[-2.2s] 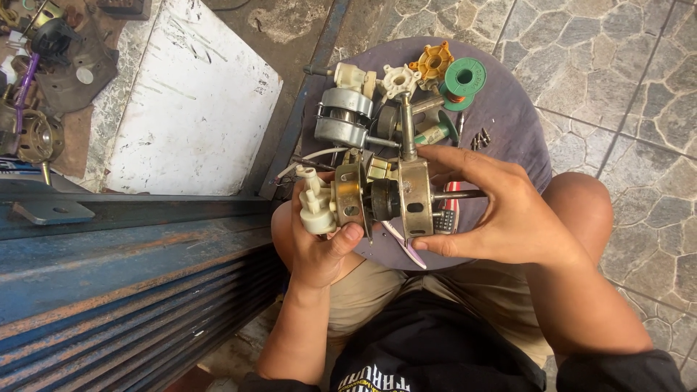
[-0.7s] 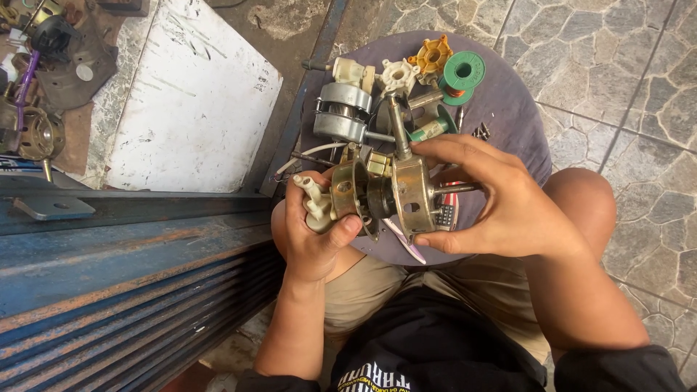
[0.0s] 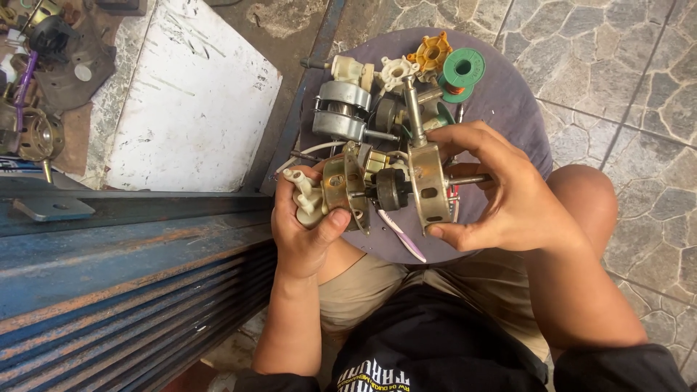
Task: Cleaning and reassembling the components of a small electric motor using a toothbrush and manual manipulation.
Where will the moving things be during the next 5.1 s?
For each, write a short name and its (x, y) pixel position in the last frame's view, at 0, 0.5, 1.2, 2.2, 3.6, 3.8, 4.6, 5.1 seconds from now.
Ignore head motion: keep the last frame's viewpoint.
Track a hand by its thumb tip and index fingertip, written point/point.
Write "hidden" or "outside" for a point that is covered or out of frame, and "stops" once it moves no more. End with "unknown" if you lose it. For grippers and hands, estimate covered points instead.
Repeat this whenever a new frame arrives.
brass motor end cover with white plastic gearbox: (335, 192) (320, 186) (333, 191) (335, 196) (323, 168) (355, 189) (307, 209) (327, 193)
brass motor housing with rotor and shaft: (427, 186) (471, 142) (442, 144) (436, 157) (442, 156) stops
left hand: (342, 217)/(318, 178) (307, 210)/(292, 166) (335, 217)/(308, 169) (312, 216)/(306, 167) (303, 199)/(297, 150) (341, 211)/(339, 164) (255, 219)/(277, 184) (273, 196)/(301, 166)
right hand: (435, 232)/(429, 138) (484, 181)/(489, 100) (423, 178)/(473, 114) (423, 190)/(463, 115) (426, 181)/(442, 140) (356, 259)/(368, 156) (454, 165)/(462, 138) (393, 226)/(396, 225)

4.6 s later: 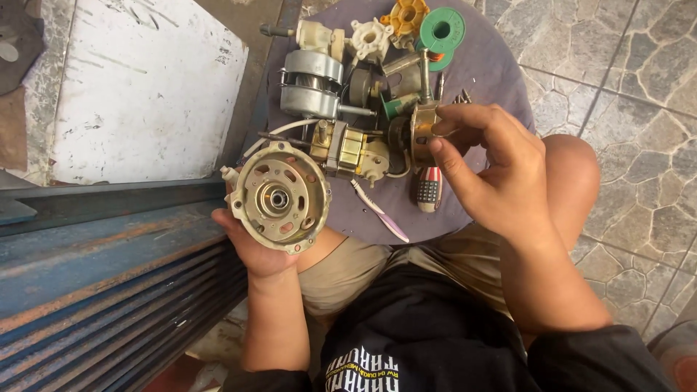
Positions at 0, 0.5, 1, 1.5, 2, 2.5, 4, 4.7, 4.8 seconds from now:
brass motor end cover with white plastic gearbox: (279, 198) (300, 179) (290, 169) (301, 158) (302, 157) (302, 160) (293, 170) stops
white and purple toothbrush: (379, 212) (379, 212) (379, 212) (379, 212) (364, 201) (371, 206) (377, 181) (384, 175) (385, 169)
left hand: (221, 213)/(243, 174) (240, 186)/(268, 151) (232, 179)/(255, 144) (245, 166)/(267, 132) (248, 164)/(267, 132) (250, 167)/(266, 135) (239, 179)/(269, 142) (237, 183)/(272, 143) (234, 183)/(266, 145)
right hand: (434, 144)/(442, 113) (374, 210)/(377, 209) (377, 220)/(377, 206) (373, 227)/(373, 199) (373, 220)/(370, 197) (385, 213)/(395, 214) (399, 199)/(391, 183) (403, 194)/(397, 177) (403, 189)/(397, 172)

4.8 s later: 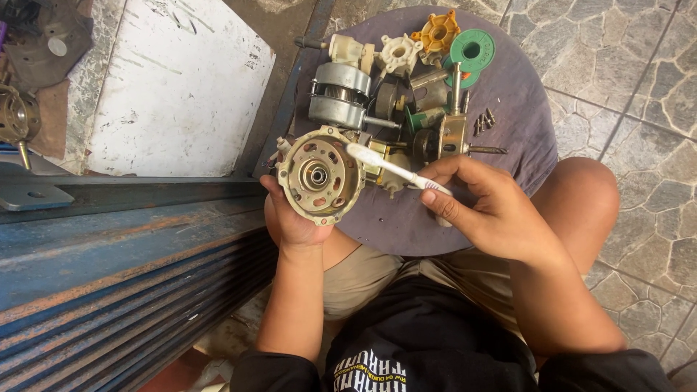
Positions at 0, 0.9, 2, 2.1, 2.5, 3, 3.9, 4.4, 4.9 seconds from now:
brass motor end cover with white plastic gearbox: (319, 174) (331, 180) (341, 181) (340, 181) (341, 181) (335, 177) (342, 179) (345, 169) (349, 171)
white and purple toothbrush: (416, 180) (408, 181) (406, 184) (409, 182) (401, 183) (409, 187) (412, 189) (403, 185) (421, 176)
left hand: (265, 182)/(297, 148) (289, 208)/(303, 146) (284, 196)/(318, 153) (286, 197)/(320, 148) (298, 210)/(324, 135) (286, 192)/(321, 142) (283, 181)/(324, 152) (284, 173)/(329, 142) (312, 194)/(319, 132)
right hand: (428, 201)/(423, 184) (424, 203)/(421, 183) (421, 208)/(421, 184) (424, 207)/(423, 185) (416, 200)/(412, 175) (426, 204)/(426, 183) (433, 211)/(432, 193) (427, 202)/(421, 179) (441, 197)/(439, 178)

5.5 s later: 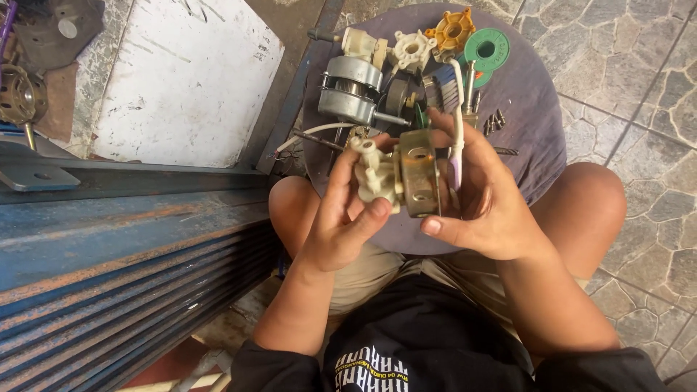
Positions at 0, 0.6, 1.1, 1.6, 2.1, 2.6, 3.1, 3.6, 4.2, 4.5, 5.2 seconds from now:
brass motor end cover with white plastic gearbox: (405, 174) (418, 170) (413, 170) (366, 180) (355, 183) (358, 184) (360, 186) (352, 179) (367, 178) (372, 175) (349, 166)
white and purple toothbrush: (457, 139) (470, 130) (471, 128) (434, 170) (420, 178) (413, 189) (405, 194) (391, 202) (398, 194) (400, 191) (381, 202)
left hand: (385, 211)/(374, 138) (393, 215)/(378, 144) (382, 212)/(376, 137) (318, 190)/(355, 136) (315, 185)/(351, 131) (318, 173)/(340, 141) (313, 166)/(336, 132) (321, 166)/(355, 114) (307, 193)/(355, 120) (317, 184)/(354, 105) (285, 159)/(319, 111)
right hand: (423, 230)/(434, 117) (423, 226)/(436, 112) (419, 230)/(441, 111) (443, 191)/(429, 151) (434, 196)/(436, 175) (430, 206)/(433, 191) (426, 214)/(421, 190) (415, 225)/(406, 195) (419, 217)/(419, 191) (424, 213)/(418, 188) (417, 222)/(397, 197)

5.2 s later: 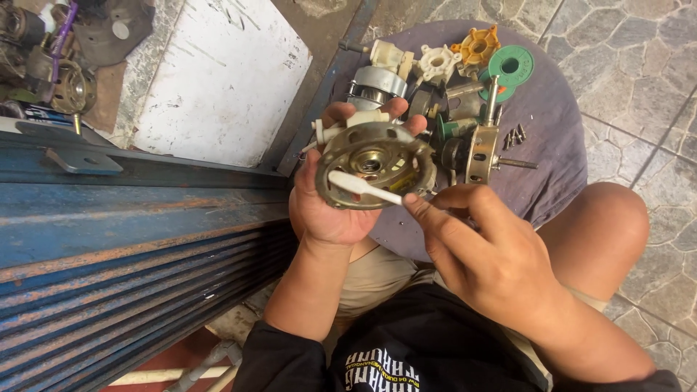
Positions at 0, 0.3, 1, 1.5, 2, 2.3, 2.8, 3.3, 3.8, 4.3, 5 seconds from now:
brass motor end cover with white plastic gearbox: (372, 163) (367, 152) (366, 134) (369, 139) (358, 138) (355, 135) (372, 140) (363, 149) (370, 149) (368, 150) (380, 155)
white and purple toothbrush: (400, 200) (409, 194) (450, 152) (451, 146) (456, 169) (457, 159) (405, 172) (434, 184) (431, 184) (428, 187) (436, 173)
left hand: (314, 153)/(347, 110) (322, 144)/(341, 95) (330, 134)/(322, 91) (334, 139)/(330, 100) (297, 129)/(324, 105) (294, 123)/(344, 103) (309, 123)/(366, 105) (303, 127)/(343, 106) (309, 128)/(348, 112) (308, 127)/(351, 107) (328, 139)/(350, 111)
right hand: (434, 222)/(416, 195) (437, 209)/(431, 193) (478, 169)/(468, 150) (481, 165)/(470, 144) (478, 193)/(475, 170) (473, 187)/(472, 160) (434, 195)/(418, 164) (458, 211)/(449, 181) (457, 205)/(447, 180) (451, 210)/(443, 181) (454, 194)/(451, 168)

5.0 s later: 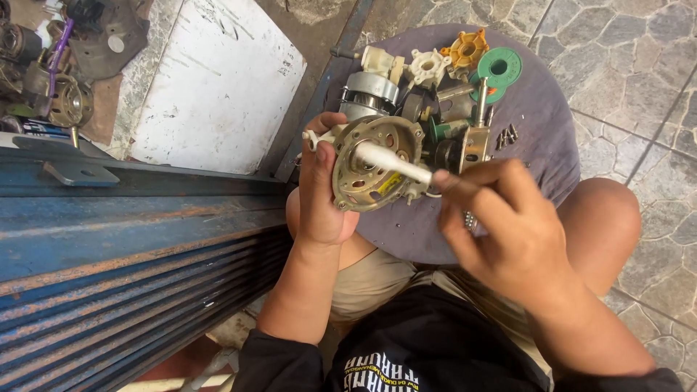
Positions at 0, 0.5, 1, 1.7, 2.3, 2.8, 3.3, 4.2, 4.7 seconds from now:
brass motor end cover with white plastic gearbox: (372, 161) (369, 164) (357, 167) (378, 178) (405, 163) (384, 163) (359, 155) (373, 173) (359, 161)
white and purple toothbrush: (427, 177) (437, 167) (443, 188) (461, 175) (487, 154) (465, 161) (457, 160) (458, 153) (456, 161)
left hand: (320, 146)/(343, 118) (312, 147)/(344, 123) (327, 179)/(325, 127) (394, 222)/(328, 127) (401, 211)/(338, 123) (385, 197)/(350, 122) (378, 193)/(323, 121) (389, 228)/(333, 127) (386, 198)/(325, 123)
right hand: (445, 197)/(441, 173) (454, 186)/(453, 168) (462, 208)/(462, 173) (464, 198)/(464, 169) (458, 177)/(459, 139) (434, 182)/(439, 148) (466, 172)/(453, 147) (473, 166)/(461, 146) (467, 173)/(459, 154)

